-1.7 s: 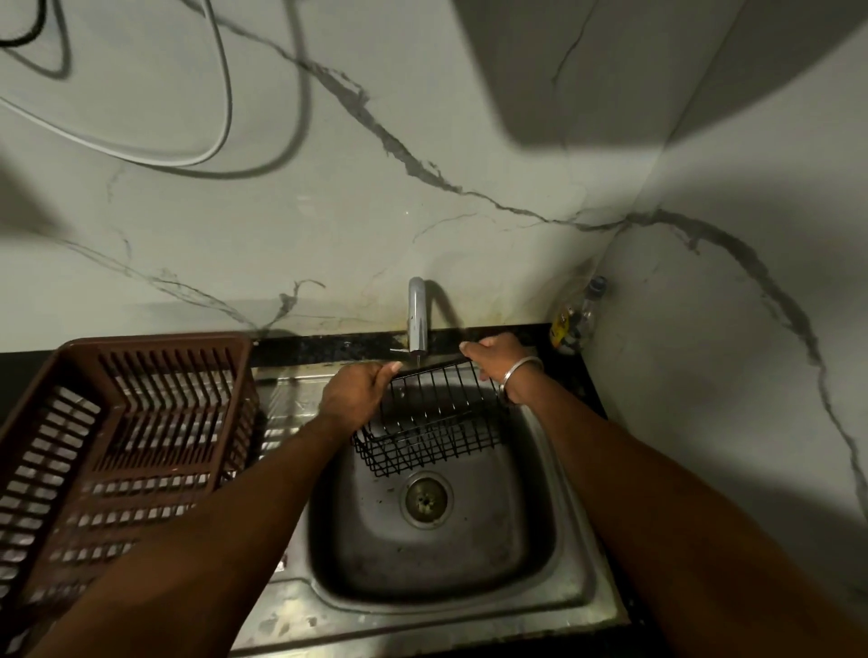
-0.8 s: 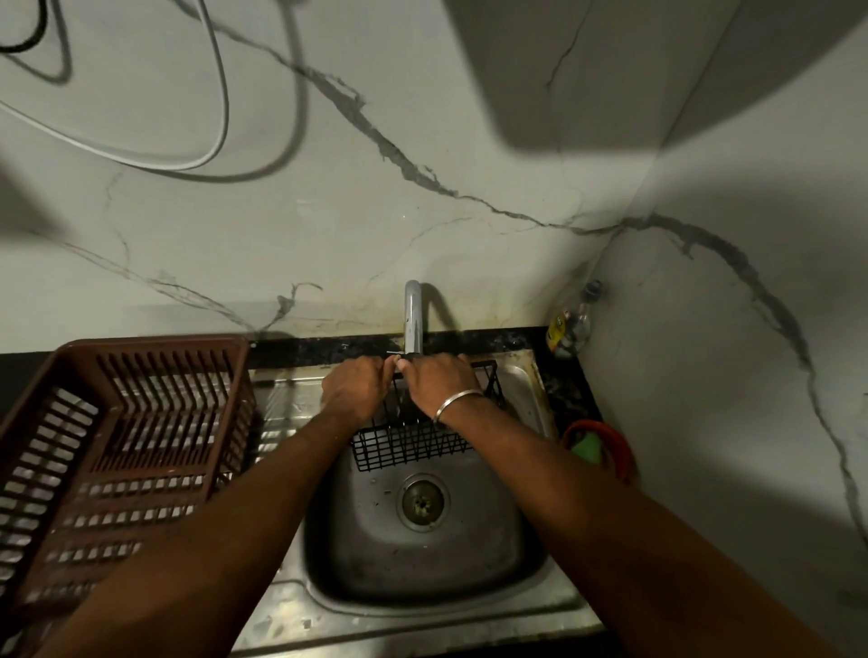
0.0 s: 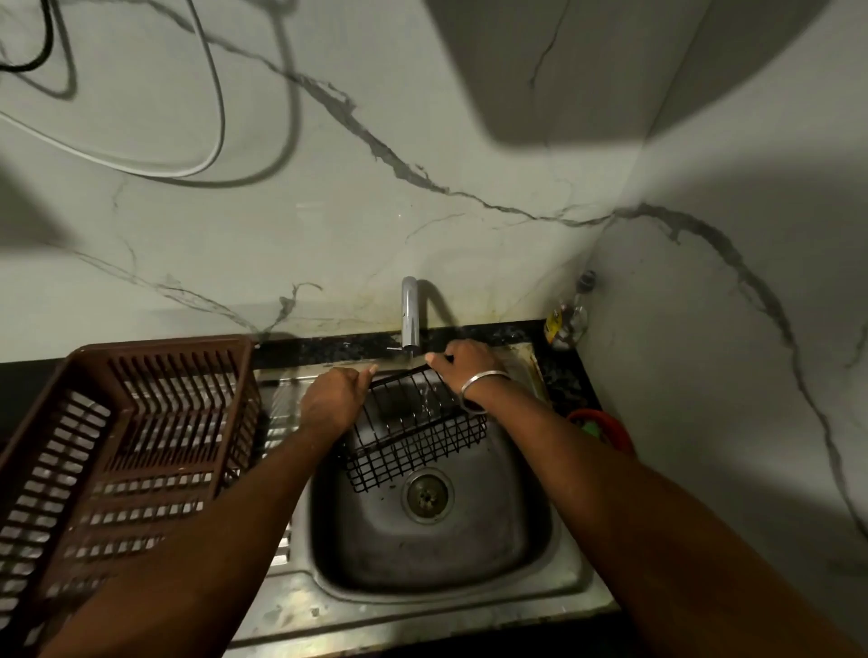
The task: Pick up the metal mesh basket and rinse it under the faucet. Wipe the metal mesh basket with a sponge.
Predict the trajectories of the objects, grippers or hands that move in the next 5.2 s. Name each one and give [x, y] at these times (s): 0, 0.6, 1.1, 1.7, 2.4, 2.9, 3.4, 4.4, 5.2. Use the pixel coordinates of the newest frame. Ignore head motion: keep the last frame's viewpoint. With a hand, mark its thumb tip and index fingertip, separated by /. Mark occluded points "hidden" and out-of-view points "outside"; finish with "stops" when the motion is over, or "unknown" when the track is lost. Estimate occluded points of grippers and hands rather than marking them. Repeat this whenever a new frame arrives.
black wire mesh basket: [411, 427] [402, 437] [405, 445] [408, 441] [432, 477] [452, 475] [468, 475] [452, 478] [429, 490]
green sponge: [591, 430] [591, 430] [591, 430] [591, 430] [591, 430] [582, 436] [577, 429] [507, 403] [467, 416]
chrome faucet handle: [396, 349] [402, 347] [400, 338] [408, 340] [418, 342] stops
left hand: [373, 365]/[360, 400] [362, 384]/[352, 417] [368, 391]/[357, 417] [370, 386]/[358, 421] [434, 416]/[427, 444] [435, 414]/[430, 446] [447, 419]/[446, 447] [427, 415]/[406, 460] [403, 405]/[416, 443]
right hand: [425, 354]/[444, 366] [415, 355]/[419, 351] [419, 320]/[424, 324] [437, 368]/[437, 375] [460, 396]/[458, 394] [581, 438]/[578, 437] [566, 425]/[581, 425] [516, 405]/[513, 396] [476, 422]/[466, 400]

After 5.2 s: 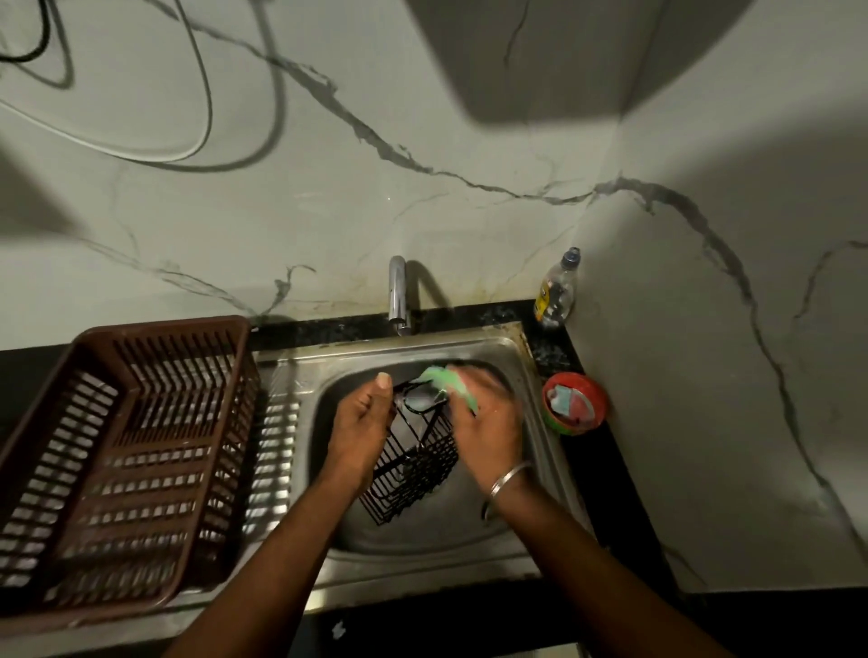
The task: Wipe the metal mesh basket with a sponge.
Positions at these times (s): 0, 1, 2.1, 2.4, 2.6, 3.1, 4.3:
black wire mesh basket: [411, 450] [416, 449] [406, 445] [410, 448] [417, 448] [417, 457] [407, 429]
green sponge: [448, 383] [424, 374] [414, 404] [422, 400] [449, 387] [440, 378] [426, 378]
left hand: [385, 371]/[400, 409] [379, 368]/[398, 401] [373, 363]/[380, 402] [372, 363]/[378, 402] [371, 367]/[379, 406] [386, 375]/[400, 413] [367, 372]/[372, 402]
right hand: [456, 388]/[446, 368] [432, 395]/[431, 369] [424, 439]/[421, 404] [437, 424]/[435, 398] [473, 395]/[467, 375] [446, 388]/[439, 378] [435, 359]/[435, 364]

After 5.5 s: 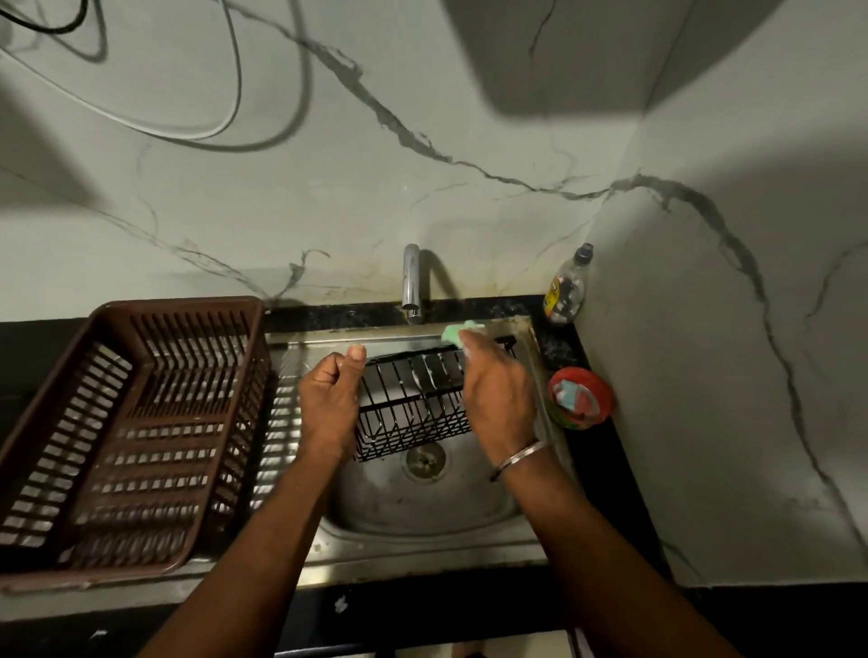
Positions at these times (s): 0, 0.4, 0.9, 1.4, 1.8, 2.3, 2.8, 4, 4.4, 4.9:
black wire mesh basket: [420, 402] [417, 404] [424, 402] [431, 403] [422, 407] [455, 390] [436, 375] [403, 402] stops
green sponge: [461, 334] [420, 347] [429, 351] [477, 343] [431, 359] [384, 371] [392, 383] [390, 379] [414, 365] [408, 375]
left hand: [357, 343]/[356, 379] [367, 348]/[362, 384] [365, 353]/[357, 387] [364, 355]/[353, 388] [371, 349]/[359, 387] [377, 343]/[373, 377] [368, 340]/[364, 375] [363, 346]/[358, 381] [355, 339]/[346, 379] [351, 346]/[339, 384]
right hand: [474, 355]/[467, 331] [438, 361]/[438, 352] [444, 362]/[438, 350] [490, 355]/[483, 346] [448, 380]/[440, 368] [398, 388]/[389, 377] [417, 404]/[399, 393] [408, 389]/[398, 386] [438, 366]/[427, 360] [428, 396]/[413, 390]

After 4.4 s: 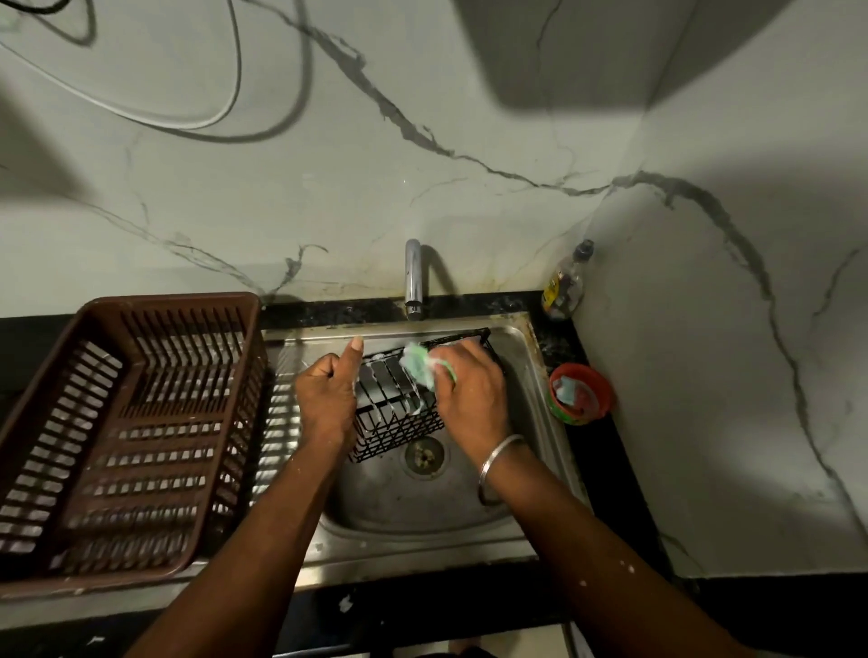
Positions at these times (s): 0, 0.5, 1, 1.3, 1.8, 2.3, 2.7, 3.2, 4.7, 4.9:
green sponge: [419, 364] [413, 373] [423, 370] [431, 362] [451, 372] [458, 351] [452, 347] [458, 372] [478, 343] [480, 350]
left hand: [358, 337]/[349, 377] [354, 344]/[342, 383] [356, 348]/[342, 384] [356, 349]/[344, 383] [352, 348]/[337, 382] [357, 352]/[345, 385] [344, 351]/[333, 380] [337, 354]/[320, 389] [336, 357]/[325, 383] [330, 357]/[322, 381]
right hand: [443, 364]/[433, 358] [433, 394]/[418, 388] [440, 400]/[426, 384] [437, 385]/[429, 379] [462, 380]/[453, 381] [474, 357]/[467, 358] [464, 364]/[456, 351] [475, 382]/[464, 377] [484, 355]/[477, 354] [479, 362]/[481, 364]

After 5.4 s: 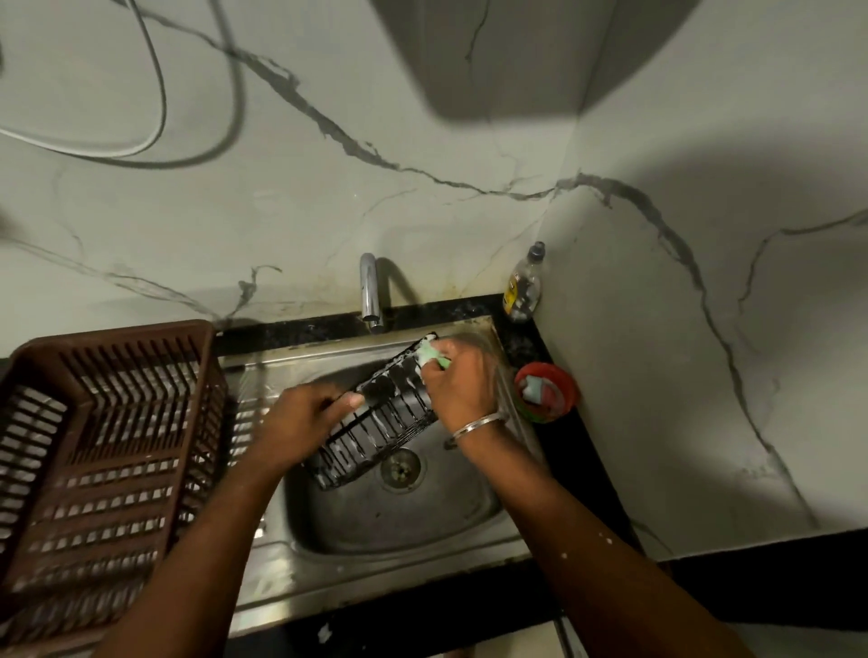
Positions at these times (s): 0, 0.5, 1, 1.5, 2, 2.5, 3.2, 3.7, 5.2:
black wire mesh basket: [378, 417] [375, 434] [376, 441] [380, 423] [380, 417] [377, 416] [371, 426] [370, 423] [361, 430]
green sponge: [431, 355] [411, 370] [385, 352] [392, 354] [407, 343] [401, 346] [362, 368] [364, 386] [353, 383]
left hand: [359, 392]/[341, 417] [365, 372]/[372, 398] [370, 367]/[381, 390] [357, 360]/[369, 390] [345, 353]/[355, 385] [343, 358]/[362, 376] [342, 360]/[363, 374] [337, 356]/[359, 375] [342, 365]/[362, 374]
right hand: [432, 360]/[431, 346] [426, 363]/[420, 345] [401, 357]/[390, 347] [412, 355]/[398, 349] [424, 347]/[409, 337] [414, 353]/[403, 346] [380, 374]/[369, 378] [386, 396]/[368, 396] [365, 389]/[355, 391]

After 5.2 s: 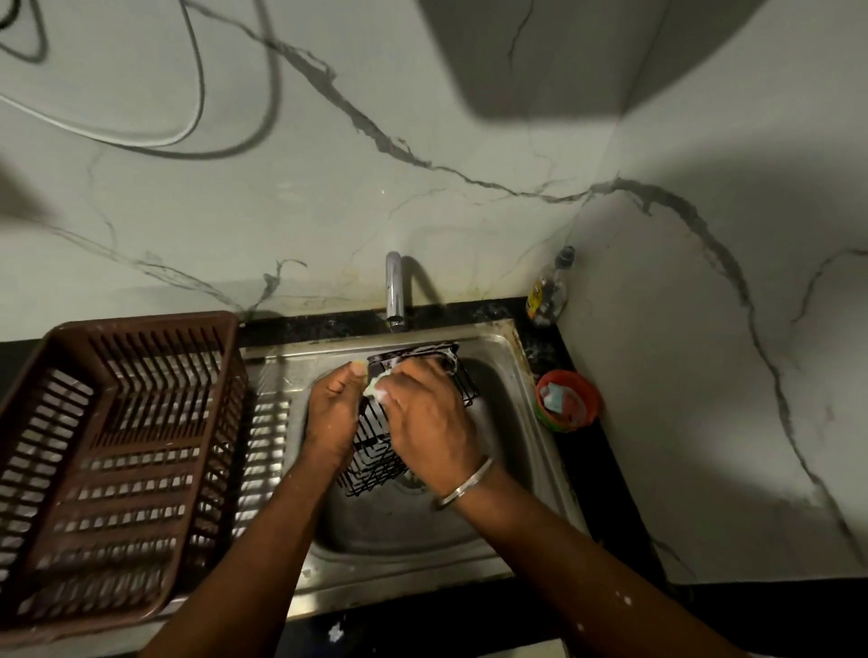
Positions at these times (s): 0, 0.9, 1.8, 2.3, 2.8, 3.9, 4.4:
black wire mesh basket: [381, 431] [393, 416] [388, 414] [393, 410] [386, 414] [390, 413] [417, 412]
green sponge: [377, 385] [416, 371] [421, 365] [455, 324] [429, 363] [429, 344] [388, 341]
left hand: [365, 365]/[385, 376] [344, 346]/[360, 376] [338, 345]/[349, 373] [337, 345]/[339, 376] [333, 351]/[351, 369] [334, 349]/[346, 368] [384, 359]/[389, 372]
right hand: [389, 392]/[379, 394] [428, 388]/[411, 381] [432, 381]/[417, 373] [470, 328]/[462, 321] [441, 368]/[430, 364] [434, 343]/[427, 340] [399, 338]/[389, 339]

